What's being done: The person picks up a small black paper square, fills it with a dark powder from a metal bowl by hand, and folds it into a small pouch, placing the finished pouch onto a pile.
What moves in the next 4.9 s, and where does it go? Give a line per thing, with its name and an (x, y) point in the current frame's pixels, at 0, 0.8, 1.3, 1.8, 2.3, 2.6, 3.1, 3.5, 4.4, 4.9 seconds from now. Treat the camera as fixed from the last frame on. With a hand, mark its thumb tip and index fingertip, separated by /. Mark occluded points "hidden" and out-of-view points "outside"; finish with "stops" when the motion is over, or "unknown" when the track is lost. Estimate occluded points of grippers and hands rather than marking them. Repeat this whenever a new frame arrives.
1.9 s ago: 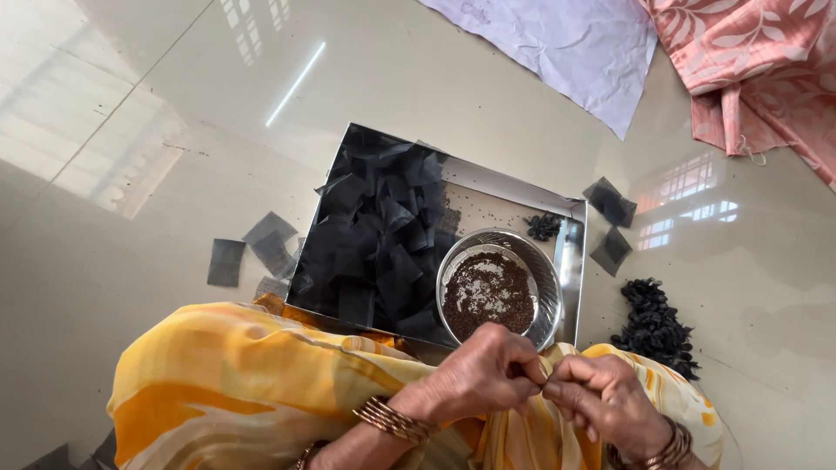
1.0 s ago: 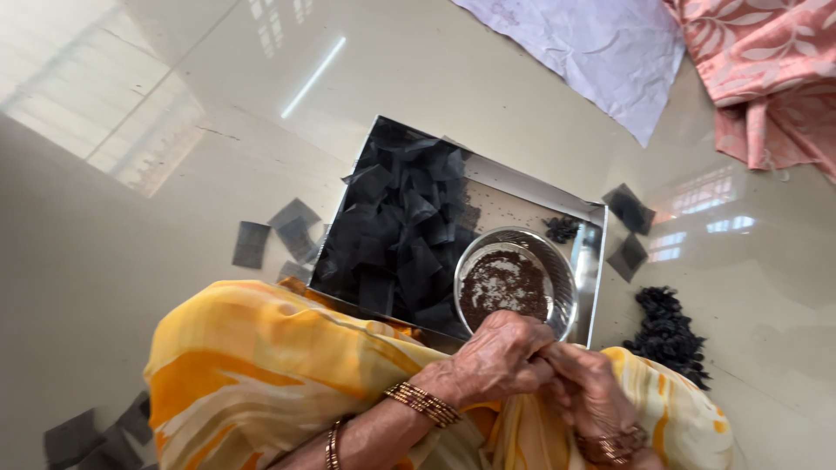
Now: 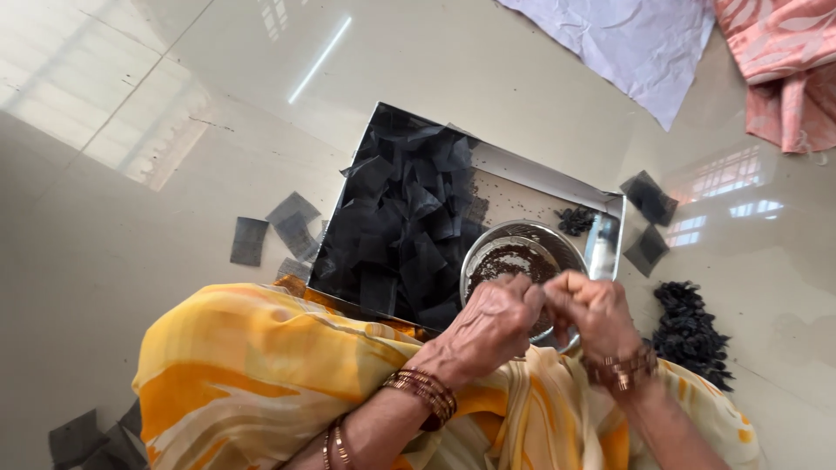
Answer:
small twisted black pouch: (543, 295) (554, 209) stops
thin black mesh paper square: hidden (442, 209) (438, 221) (463, 208) (470, 219) (462, 217) (507, 260) (492, 251) (506, 262) (530, 265)
left hand: (523, 309)/(528, 306) (454, 243)/(456, 233) (426, 213)/(428, 207) (458, 210)/(450, 188) (459, 209)/(455, 210) (453, 209)/(445, 214) (498, 243)/(494, 247) (485, 226)/(481, 233) (488, 240)/(475, 237) (508, 273)/(512, 241)
right hand: (547, 291)/(544, 301) (575, 215)/(577, 218) (536, 290)/(531, 289) (533, 290)/(529, 287) (526, 291)/(522, 291) (532, 288)/(524, 290) (506, 272)/(500, 258) (512, 267)/(522, 236) (510, 285)/(515, 268) (566, 277)/(555, 268)

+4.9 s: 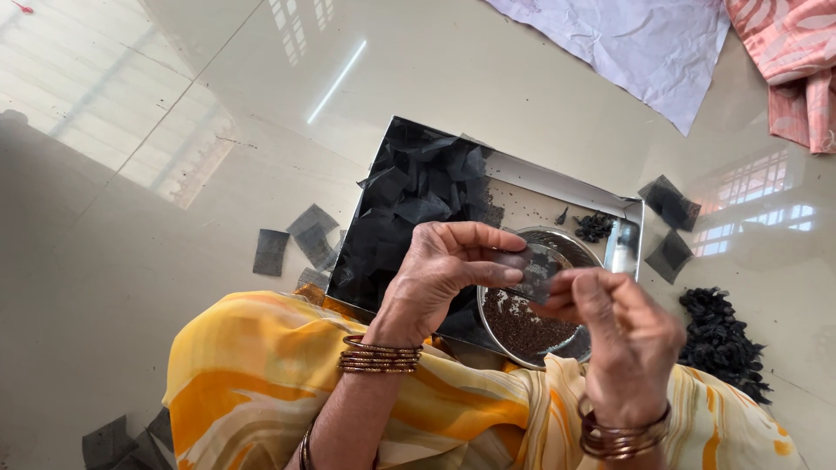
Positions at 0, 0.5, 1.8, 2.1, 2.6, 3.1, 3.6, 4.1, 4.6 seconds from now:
thin black mesh paper square: (537, 270) (533, 278) (532, 303) (536, 310) (533, 312) (528, 313) (532, 311) stops
left hand: (516, 279)/(518, 247) (518, 271)/(506, 260) (524, 302)/(535, 290) (520, 308)/(531, 295) (519, 305)/(520, 291) (518, 294)/(519, 298) (522, 298)/(521, 298) (521, 299)/(525, 297) (516, 300)/(528, 289)
right hand: (574, 281)/(563, 273) (548, 286)/(541, 294) (544, 313)/(531, 290) (560, 297)/(566, 286) (552, 307)/(545, 305) (550, 311)/(543, 303) (557, 308)/(548, 299) (561, 298)/(552, 302) (549, 303)/(543, 297)

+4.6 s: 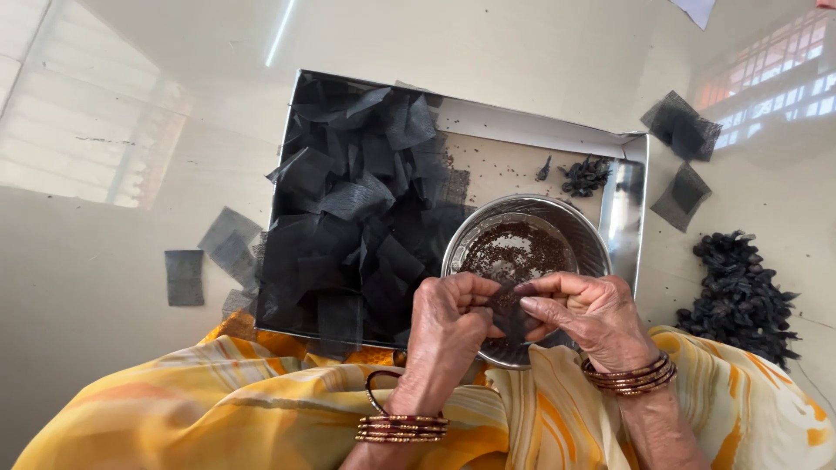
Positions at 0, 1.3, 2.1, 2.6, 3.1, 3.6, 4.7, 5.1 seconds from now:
left hand: (488, 309)/(502, 291) (495, 298)/(493, 300) (500, 295)/(497, 300) (498, 292)/(493, 296) (504, 304)/(491, 299) (508, 312)/(491, 306) (503, 302)/(498, 298) (505, 301)/(498, 299)
right hand: (530, 301)/(523, 292) (532, 296)/(524, 288) (538, 299)/(532, 297) (538, 300)/(532, 294) (553, 300)/(541, 289) (553, 299)/(540, 290) (536, 303)/(534, 296) (539, 301)/(532, 295)

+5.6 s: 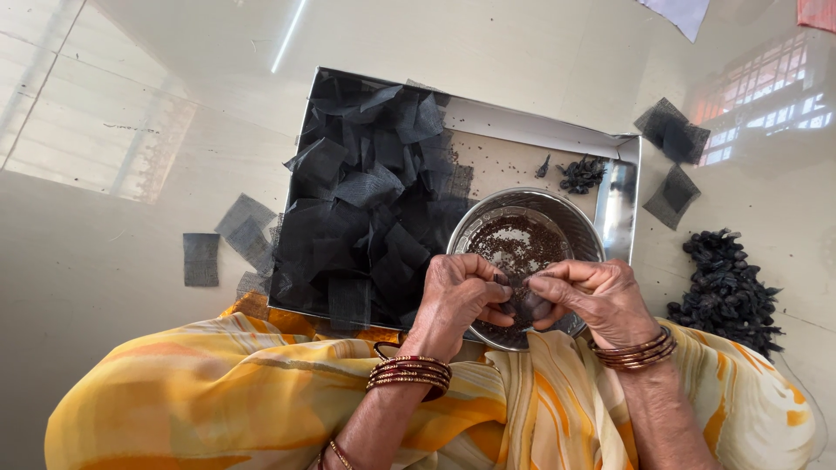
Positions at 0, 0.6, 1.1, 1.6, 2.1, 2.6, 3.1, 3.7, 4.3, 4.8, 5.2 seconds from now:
thin black mesh paper square: (521, 298) (521, 296) (527, 292) (526, 279) (522, 275) (515, 288) (517, 300) (526, 296) (516, 298) (527, 292) (540, 285)
left hand: (509, 287)/(503, 285) (511, 287)/(506, 286) (507, 281)/(507, 278) (505, 288)/(509, 268) (506, 276)/(508, 265) (504, 294)/(511, 280) (504, 296)/(505, 299) (514, 300)/(506, 310) (503, 286)/(511, 296) (517, 277)/(516, 279) (534, 278)/(523, 278)
right hand: (542, 284)/(536, 280) (539, 291)/(534, 286) (561, 287)/(548, 276) (548, 296)/(536, 269) (546, 276)/(537, 263) (524, 294)/(521, 277) (525, 303)/(518, 293) (528, 301)/(519, 295) (524, 304)/(513, 297) (540, 291)/(525, 281) (546, 287)/(541, 276)

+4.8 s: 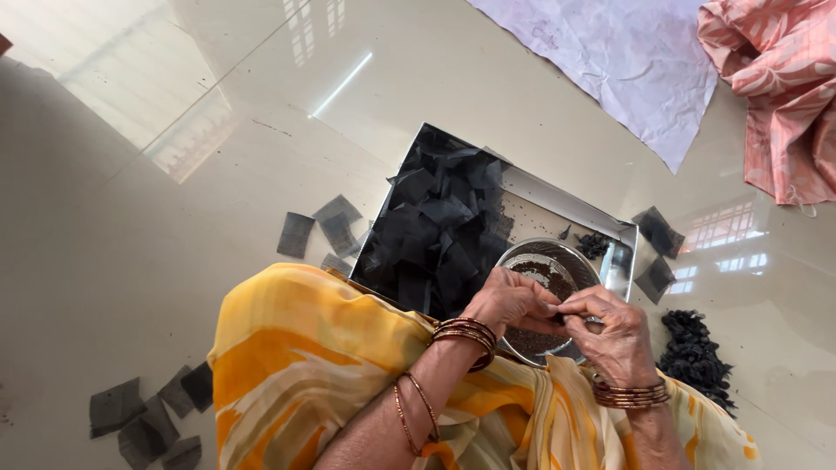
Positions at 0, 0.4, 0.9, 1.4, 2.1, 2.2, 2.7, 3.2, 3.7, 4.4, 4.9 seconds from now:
thin black mesh paper square: (558, 316) (570, 312) (583, 305) (600, 322) (598, 327) (595, 328) (610, 352) (615, 353) (619, 376) (621, 375) (619, 350)
left hand: (551, 304)/(551, 304) (563, 308)/(556, 306) (574, 301)/(569, 301) (588, 320)/(580, 321) (586, 319)/(579, 318) (586, 319)/(582, 318) (598, 349)/(603, 348) (604, 346)/(596, 343) (602, 370)/(599, 366) (613, 372)/(621, 374) (617, 351)/(614, 353)
right hand: (569, 317)/(558, 306) (576, 313)/(575, 302) (589, 310)/(583, 302) (610, 326)/(600, 309) (612, 332)/(597, 314) (614, 340)/(594, 313) (621, 349)/(618, 349) (619, 370)/(613, 335) (632, 388)/(620, 343) (635, 376)/(631, 382) (630, 378)/(627, 332)

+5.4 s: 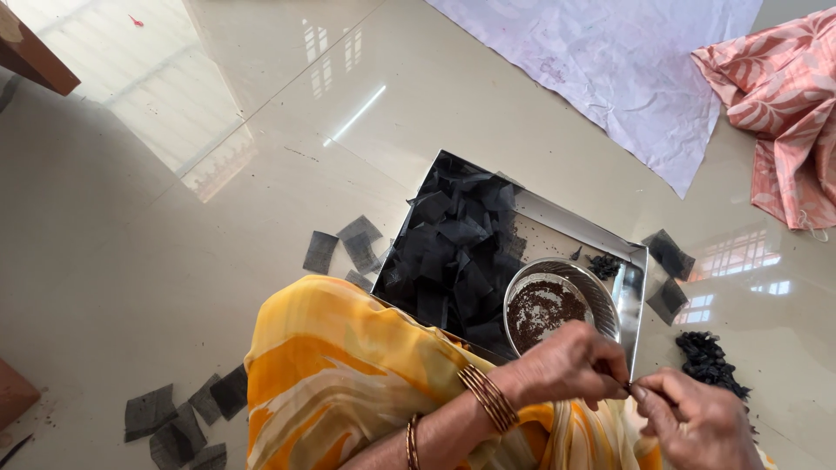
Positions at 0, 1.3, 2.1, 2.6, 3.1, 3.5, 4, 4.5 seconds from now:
thin black mesh paper square: (628, 388) (641, 399) (627, 399) (631, 393) (629, 410) (624, 392) (623, 428) (621, 399)
left hand: (620, 394)/(623, 387) (624, 394)/(632, 396) (623, 386)/(620, 394) (613, 390)/(613, 391) (621, 407)/(621, 410) (602, 394)/(609, 392) (614, 423)/(614, 424) (611, 399)/(613, 401)
right hand: (646, 391)/(646, 383) (654, 394)/(638, 404) (657, 421)/(638, 382) (641, 403)/(636, 406) (648, 425)/(639, 394) (632, 402)/(630, 402) (660, 442)/(630, 406) (630, 402)/(629, 407)

